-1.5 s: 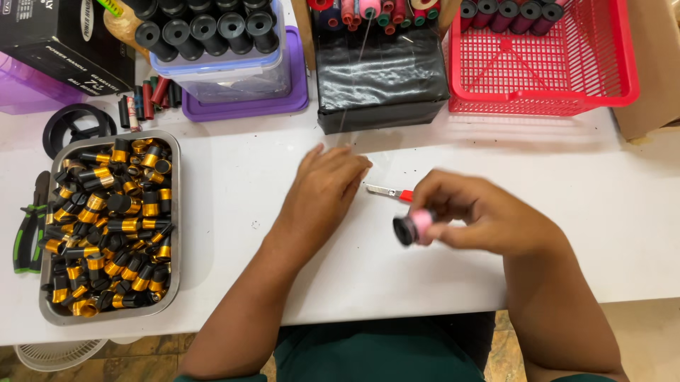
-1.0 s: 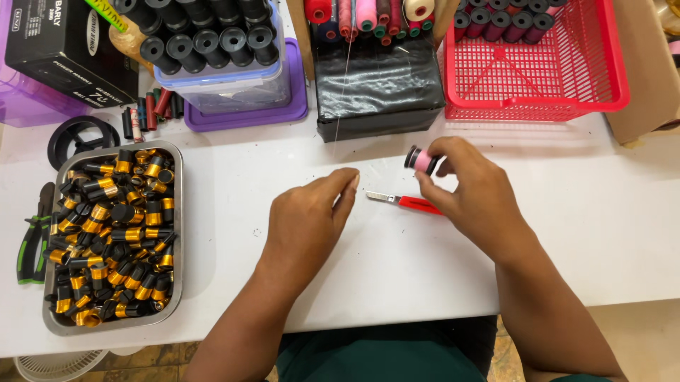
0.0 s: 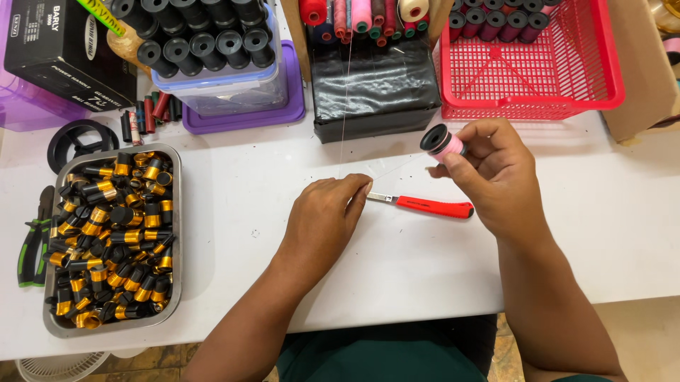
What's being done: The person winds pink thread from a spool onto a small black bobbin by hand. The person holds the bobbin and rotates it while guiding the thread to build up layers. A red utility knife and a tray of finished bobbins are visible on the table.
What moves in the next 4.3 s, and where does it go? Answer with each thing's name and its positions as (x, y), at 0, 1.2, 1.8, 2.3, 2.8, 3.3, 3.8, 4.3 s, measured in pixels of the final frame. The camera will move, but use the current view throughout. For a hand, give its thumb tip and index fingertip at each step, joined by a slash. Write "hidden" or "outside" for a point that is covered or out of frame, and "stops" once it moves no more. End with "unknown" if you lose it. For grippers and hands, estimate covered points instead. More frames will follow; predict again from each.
small black bobbin with pink thread: (443, 144) (445, 138) (434, 169) (405, 186) (440, 142) (452, 134) (433, 155) (395, 237)
left hand: (362, 191)/(367, 183) (362, 193)/(365, 186) (363, 185)/(370, 176) (341, 172)/(348, 159) (369, 193)/(372, 187) (359, 186)/(361, 177) (368, 191)/(373, 182) (350, 167)/(349, 148)
right hand: (447, 155)/(460, 135) (438, 153)/(459, 139) (447, 175)/(441, 157) (405, 202)/(410, 178) (437, 157)/(456, 143) (450, 146)/(468, 135) (440, 169)/(449, 148) (404, 249)/(398, 231)

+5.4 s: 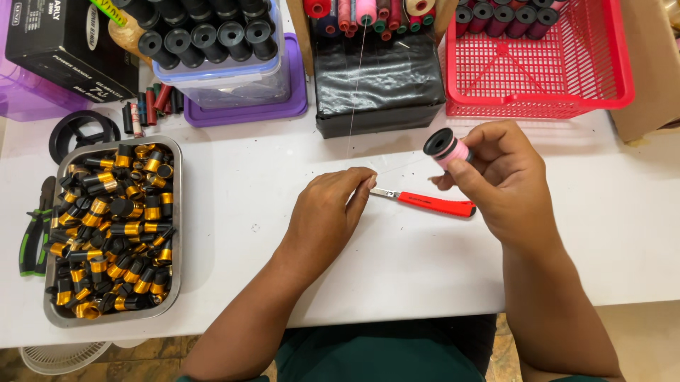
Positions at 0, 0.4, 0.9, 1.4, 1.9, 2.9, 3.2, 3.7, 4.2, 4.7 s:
small black bobbin with pink thread: (447, 149) (407, 247) (433, 150) (443, 137) (444, 133) (392, 244) (422, 168) (438, 138) (434, 140) (443, 137)
left hand: (369, 182)/(374, 176) (363, 170)/(369, 158) (361, 179)/(362, 172) (375, 189)/(374, 186) (372, 189)/(375, 182) (343, 155)/(344, 143) (342, 172)/(337, 159) (359, 194)/(359, 191) (331, 166)/(337, 159) (347, 172)/(353, 169)
right hand: (455, 163)/(465, 145) (415, 250)/(405, 237) (429, 163)/(442, 149) (444, 153)/(461, 132) (441, 155)/(459, 128) (398, 255)/(391, 238) (421, 184)/(425, 164) (442, 156)/(454, 138) (446, 155)/(444, 140) (453, 152)/(454, 134)

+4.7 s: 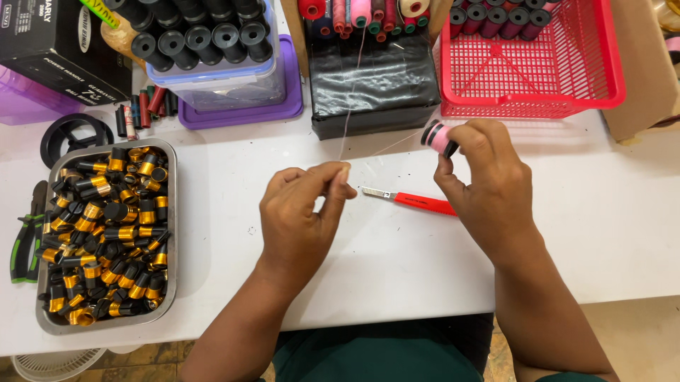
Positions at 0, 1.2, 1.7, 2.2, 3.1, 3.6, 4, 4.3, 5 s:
small black bobbin with pink thread: (440, 138) (412, 210) (412, 174) (437, 138) (450, 130) (439, 143) (421, 179) (390, 247) (430, 141)
left hand: (344, 174)/(350, 171) (364, 181)/(368, 174) (336, 166)/(334, 163) (351, 183)/(351, 185) (357, 182)/(358, 181) (363, 185)/(363, 181) (359, 182)/(363, 176) (339, 161)/(344, 153) (339, 180)/(344, 178)
right hand: (450, 153)/(450, 135) (430, 215)/(412, 195) (409, 191)/(413, 169) (439, 155)/(450, 137) (455, 146)/(464, 129) (451, 156)/(453, 138) (441, 186)/(423, 173) (403, 254)/(388, 236) (436, 159)/(443, 141)

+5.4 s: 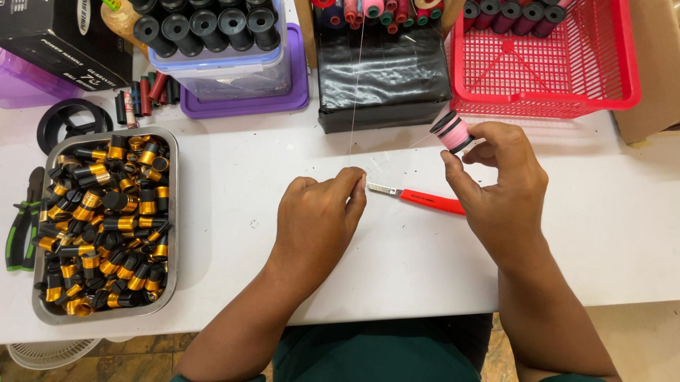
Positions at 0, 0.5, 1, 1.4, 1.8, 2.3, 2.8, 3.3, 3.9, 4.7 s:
small black bobbin with pink thread: (453, 132) (438, 152) (395, 264) (423, 165) (457, 126) (452, 131) (461, 124) (471, 125) (444, 164) (425, 149)
left hand: (357, 184)/(360, 181) (358, 174)/(360, 180) (347, 150)/(353, 141) (334, 145)/(337, 136) (347, 171)/(352, 164) (319, 149)/(327, 142) (340, 161)/(348, 153) (351, 168)/(356, 166) (354, 167)/(360, 170) (335, 172)/(339, 168)
right hand: (451, 151)/(474, 131) (447, 175)/(454, 149) (415, 270)/(401, 262) (425, 185)/(427, 161) (457, 142)/(475, 126) (463, 146)/(468, 130) (464, 142)/(476, 123) (478, 142)/(489, 126) (467, 174)/(449, 160) (428, 169)/(439, 149)

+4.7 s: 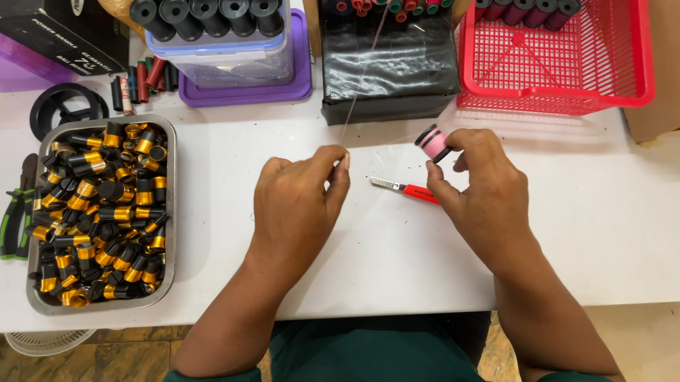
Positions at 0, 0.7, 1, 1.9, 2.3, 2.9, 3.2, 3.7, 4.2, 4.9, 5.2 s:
small black bobbin with pink thread: (433, 143) (451, 137) (439, 152) (415, 172) (452, 129) (472, 125) (458, 147) (395, 218) (452, 128) (463, 133) (449, 157)
left hand: (341, 165)/(345, 162) (361, 173)/(362, 171) (363, 170)/(362, 178) (330, 148)/(331, 129) (340, 167)/(348, 162) (351, 171)/(352, 179) (352, 167)/(350, 178) (331, 142)/(327, 122) (337, 168)/(345, 176) (355, 169)/(356, 178) (356, 167)/(356, 176)
right hand: (435, 164)/(448, 145) (454, 159)/(471, 134) (457, 168)/(455, 149) (416, 193)/(421, 162) (452, 148)/(472, 132) (468, 150)/(496, 131) (476, 165)/(474, 144) (405, 236)/(401, 223) (456, 150)/(468, 131) (464, 158)/(488, 136) (465, 176)/(463, 153)

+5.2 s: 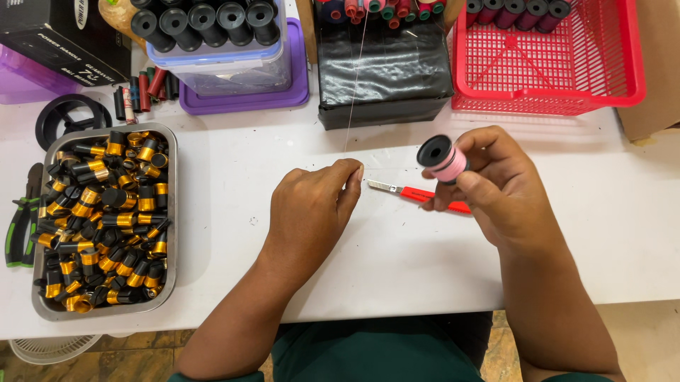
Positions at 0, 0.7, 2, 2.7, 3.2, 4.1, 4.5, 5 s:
small black bobbin with pink thread: (443, 159) (427, 156) (460, 131) (444, 159) (393, 250) (412, 166) (424, 153) (439, 136)
left hand: (353, 170)/(353, 180) (341, 162)/(338, 152) (357, 170)/(358, 173) (357, 167)/(360, 166) (340, 154)/(345, 141) (308, 153)/(318, 153) (332, 162)/(338, 161) (346, 168)/(352, 176)
right hand: (459, 178)/(457, 155) (427, 176)/(435, 157) (456, 157)/(487, 135) (465, 177)/(460, 156) (414, 263)/(402, 245) (428, 182)/(424, 165) (435, 171)/(433, 154) (439, 161)/(461, 138)

